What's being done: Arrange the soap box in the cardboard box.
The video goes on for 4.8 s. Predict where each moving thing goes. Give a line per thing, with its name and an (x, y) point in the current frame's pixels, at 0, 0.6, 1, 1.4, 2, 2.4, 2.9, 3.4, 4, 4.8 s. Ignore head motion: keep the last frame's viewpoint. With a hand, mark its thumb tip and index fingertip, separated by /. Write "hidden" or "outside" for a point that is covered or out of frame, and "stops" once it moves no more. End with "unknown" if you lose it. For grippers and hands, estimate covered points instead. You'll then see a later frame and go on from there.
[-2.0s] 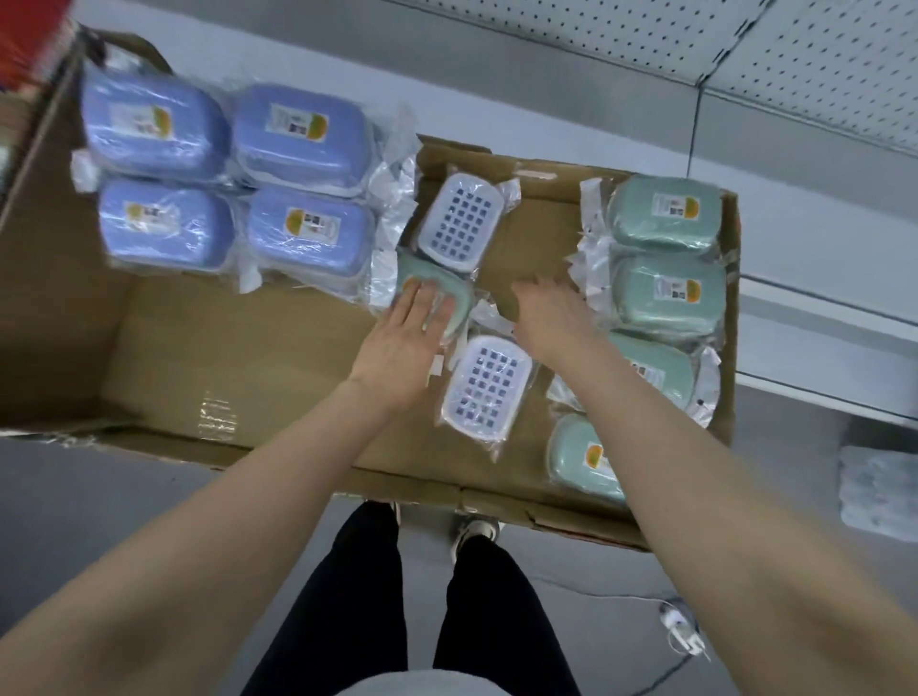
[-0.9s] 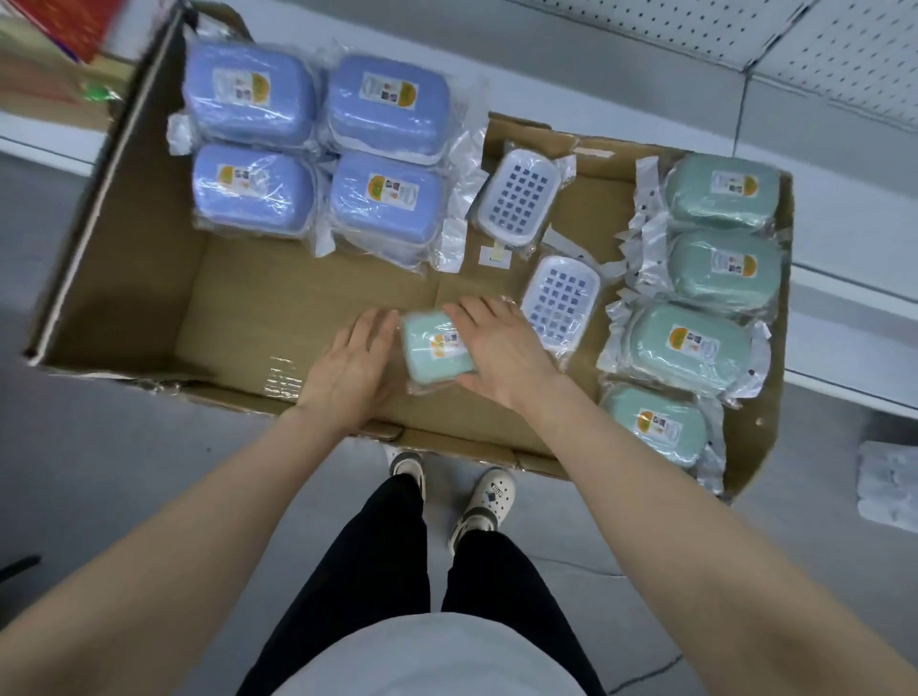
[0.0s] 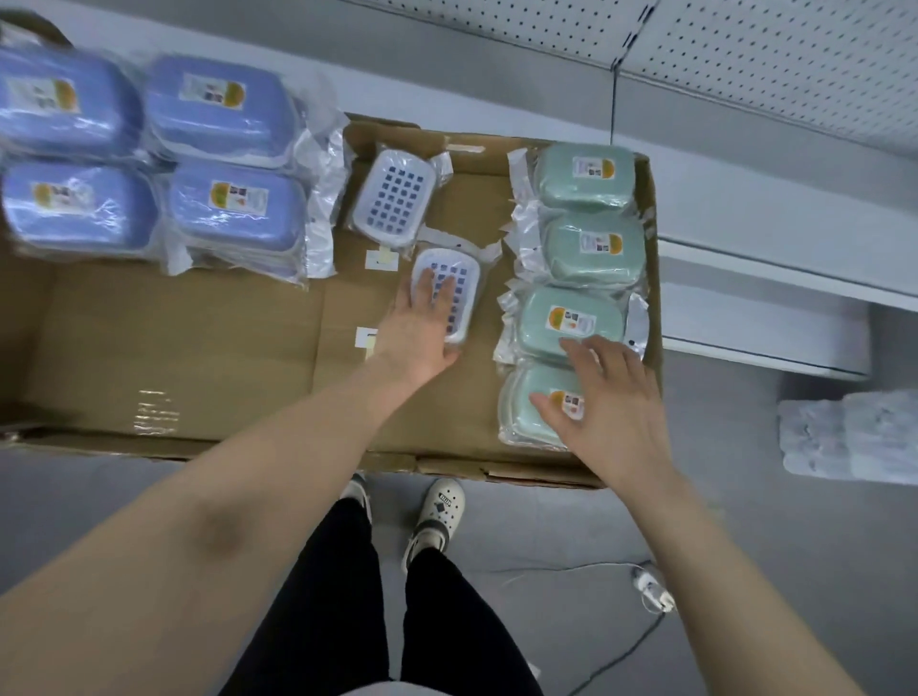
green wrapped soap box: (551, 403) (485, 399) stops
blue wrapped soap box: (445, 291) (309, 342) (307, 343) (281, 371) (16, 246) outside outside (54, 176) (31, 203) (44, 174)
blue wrapped soap box: (393, 197) (393, 197) (390, 250) (433, 338) (283, 212) (177, 75) (155, 71) (197, 179) (175, 175) (189, 179)
left hand: (460, 347)/(446, 275) (244, 351)/(264, 331) (330, 379)/(290, 317) (285, 414)/(271, 341) (23, 305)/outside outside outside (59, 230)/(51, 130) (63, 255)/(28, 139) (64, 227)/(41, 120)
right hand: (541, 393)/(569, 346) (427, 245)/(398, 201) (398, 261)/(400, 261) (431, 288)/(446, 274) (285, 268)/(280, 145) (203, 124)/(138, 4) (160, 120)/(133, 12) (216, 228)/(181, 160) (174, 209)/(177, 137) (92, 112)/(95, 63)

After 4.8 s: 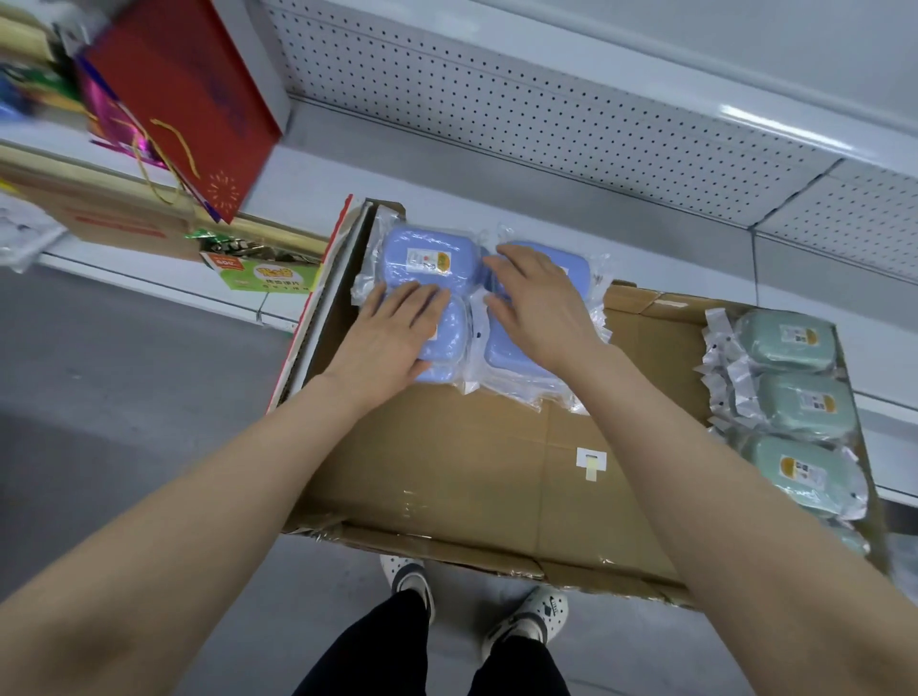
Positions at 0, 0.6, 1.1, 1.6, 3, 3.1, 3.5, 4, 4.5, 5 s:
blue wrapped soap box: (430, 330) (419, 335) (418, 314) (411, 327) (442, 494) (436, 497) (417, 496) (467, 481) (491, 491) (480, 479)
blue wrapped soap box: (429, 260) (432, 235) (437, 243) stops
blue wrapped soap box: (422, 343) (422, 343) (422, 343) (422, 343) (422, 343) (422, 343) (392, 418) (416, 398) (417, 388) (437, 321)
left hand: (419, 364)/(436, 292) (407, 378)/(428, 301) (403, 347)/(429, 279) (409, 366)/(417, 288) (442, 536)/(449, 460) (439, 537)/(442, 468) (394, 448)/(390, 389) (404, 400)/(407, 359) (400, 418)/(415, 354) (425, 351)/(443, 299)
right hand: (494, 296)/(494, 261) (446, 271)/(455, 201) (444, 264)/(453, 213) (457, 261)/(465, 215) (545, 400)/(528, 375) (525, 428)/(504, 410) (435, 491)/(445, 453) (492, 490)/(501, 450) (502, 521)/(499, 453) (475, 509)/(482, 435)

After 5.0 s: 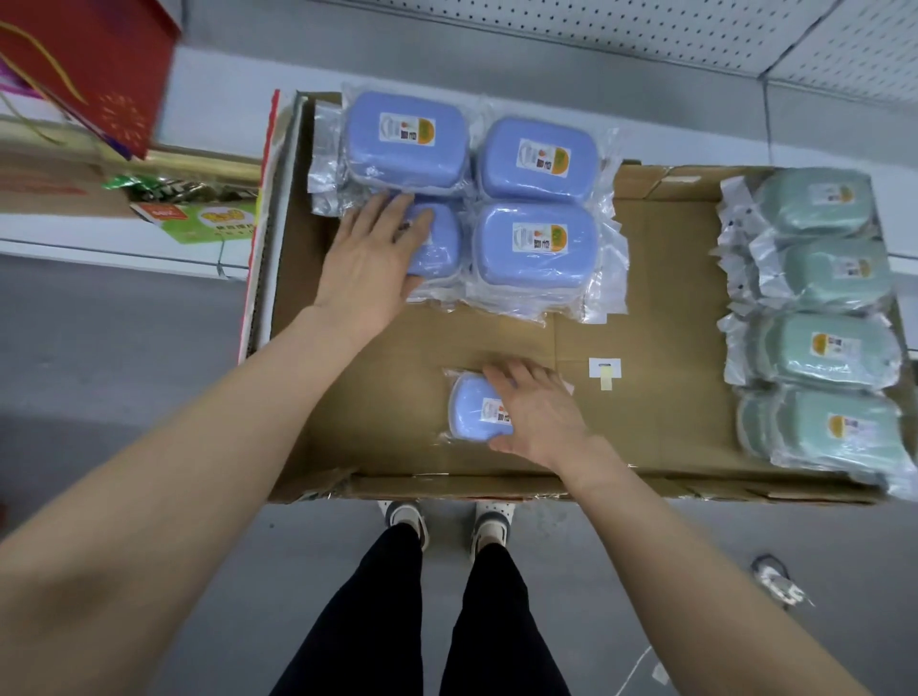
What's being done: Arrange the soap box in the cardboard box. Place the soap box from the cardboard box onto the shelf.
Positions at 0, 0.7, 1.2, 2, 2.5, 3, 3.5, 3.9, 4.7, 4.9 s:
blue wrapped soap box: (491, 409) (491, 410) (513, 421) (468, 392) (494, 398) (419, 140) (415, 223) (413, 227) (704, 155) outside
blue wrapped soap box: (536, 244) (536, 244) (536, 244) (585, 394) (604, 376) (573, 169) (536, 213) (537, 215) (848, 118) outside
blue wrapped soap box: (415, 240) (404, 248) (414, 259) stops
left hand: (407, 279)/(418, 211) (408, 303)/(408, 239) (491, 449)/(498, 374) (504, 417)/(483, 406) (448, 430)/(452, 335) (368, 193)/(404, 68) (390, 275)/(411, 172) (408, 283)/(408, 183) (597, 225)/(583, 69) (739, 122)/outside
right hand: (490, 440)/(487, 362) (475, 400)/(481, 338) (591, 283)/(594, 250) (582, 430)/(600, 363) (617, 415)/(618, 335) (580, 222)/(596, 113) (540, 271)/(555, 164) (550, 276)/(563, 170) (799, 190)/(858, 17) outside

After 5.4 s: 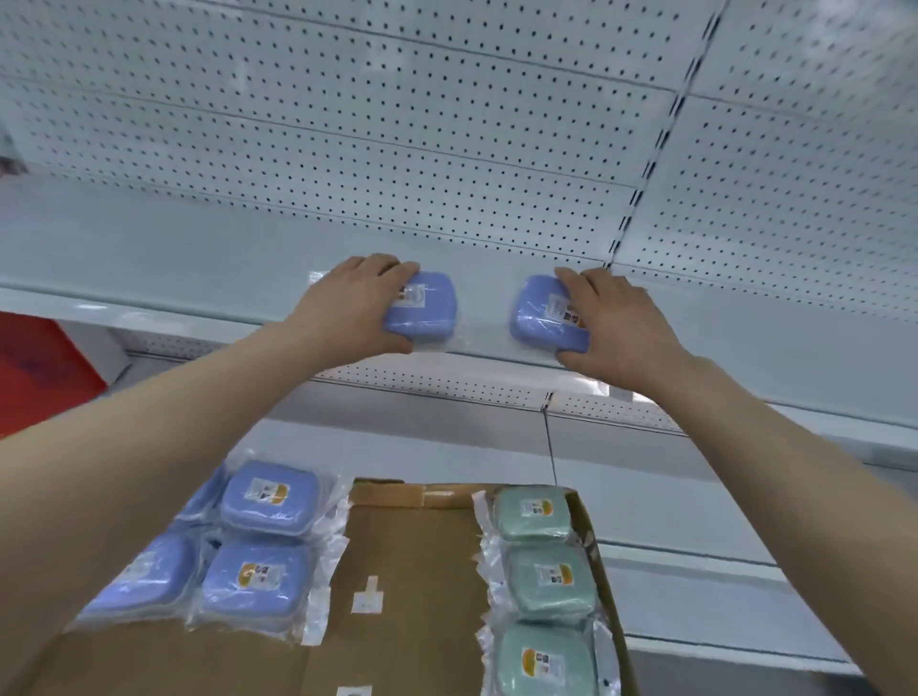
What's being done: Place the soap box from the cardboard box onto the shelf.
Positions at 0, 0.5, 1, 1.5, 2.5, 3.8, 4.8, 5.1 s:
blue wrapped soap box: (413, 306) (507, 269) (509, 252) stops
blue wrapped soap box: (554, 314) (600, 268) (566, 258) stops
blue wrapped soap box: (205, 492) (205, 492) (205, 492) (205, 492) (205, 492) (195, 466) (501, 252) (522, 225)
blue wrapped soap box: (270, 497) hidden hidden hidden hidden (308, 470) (614, 288) (612, 246)
left hand: (411, 347)/(415, 262) (511, 286)/(509, 238) (500, 264)/(508, 243) (504, 265)/(515, 239) (333, 461)/(335, 432) (193, 507)/(200, 431) (505, 281)/(509, 225) (524, 250)/(522, 217)
right hand: (564, 354)/(563, 276) (608, 290)/(604, 242) (581, 273)/(572, 254) (579, 273)/(574, 251) (434, 481)/(438, 440) (316, 505)/(331, 434) (617, 322)/(615, 271) (613, 268)/(612, 221)

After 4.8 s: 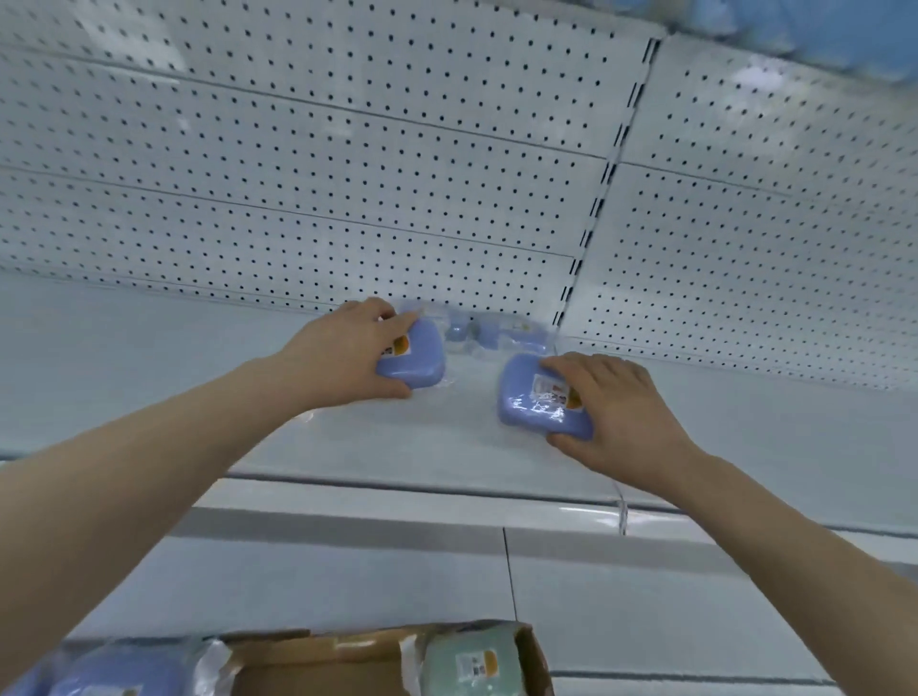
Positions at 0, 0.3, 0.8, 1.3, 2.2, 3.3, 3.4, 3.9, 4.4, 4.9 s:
blue wrapped soap box: (404, 352) (442, 307) (447, 303) (449, 303) (440, 306) stops
blue wrapped soap box: (546, 396) (546, 331) (509, 312) (504, 309) (514, 316) stops
left hand: (410, 388)/(417, 316) (446, 336)/(444, 296) (435, 326)/(450, 298) (445, 313)/(450, 295) (289, 499)/(306, 457) outside outside outside outside outside
right hand: (554, 437)/(548, 369) (551, 354)/(546, 299) (528, 334)/(517, 307) (512, 330)/(514, 304) (409, 500)/(424, 434) outside outside outside outside outside

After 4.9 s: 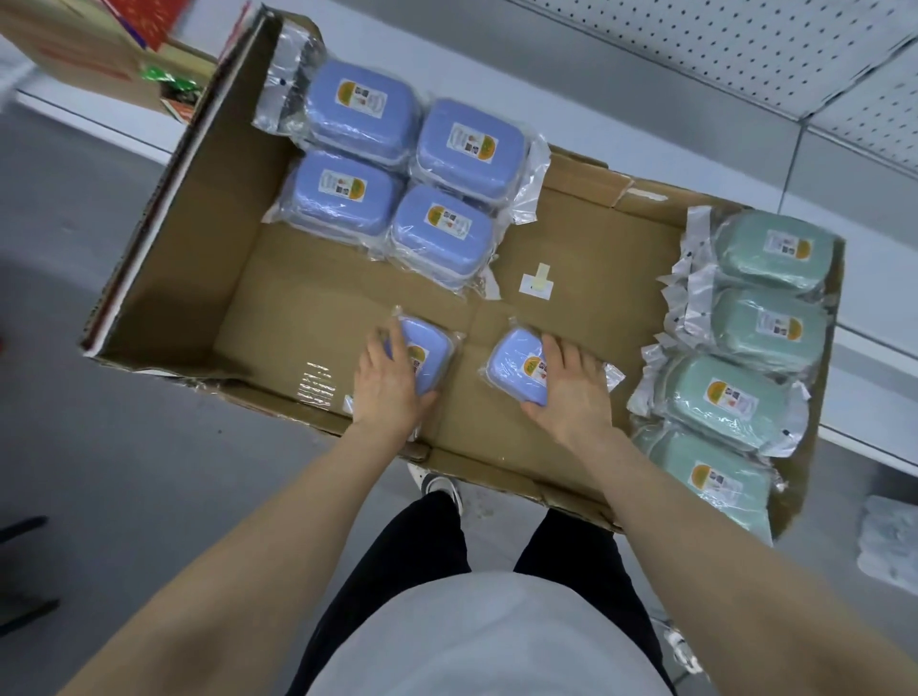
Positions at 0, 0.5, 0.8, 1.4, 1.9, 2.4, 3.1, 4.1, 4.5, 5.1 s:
blue wrapped soap box: (413, 359) (463, 321) (619, 193) outside outside outside hidden hidden hidden hidden
blue wrapped soap box: (528, 366) (579, 336) (810, 242) outside outside outside outside hidden hidden hidden
blue wrapped soap box: (343, 192) (343, 192) (343, 192) (343, 192) (343, 192) (343, 192) (343, 192) (343, 192) (343, 192) (385, 288)
blue wrapped soap box: (442, 230) (442, 230) (442, 230) (442, 230) (442, 230) (442, 230) (442, 230) (442, 230) (441, 234) (519, 348)
left hand: (435, 395)/(390, 321) (453, 365)/(442, 279) (558, 249)/(592, 110) outside outside outside outside (330, 249)/(328, 199) (333, 236)/(354, 184) (380, 322)/(385, 259)
right hand: (523, 400)/(551, 337) (562, 366)/(604, 294) (737, 309)/(827, 205) outside outside outside outside (467, 277)/(477, 216) (447, 272)/(465, 205) (533, 392)/(537, 328)

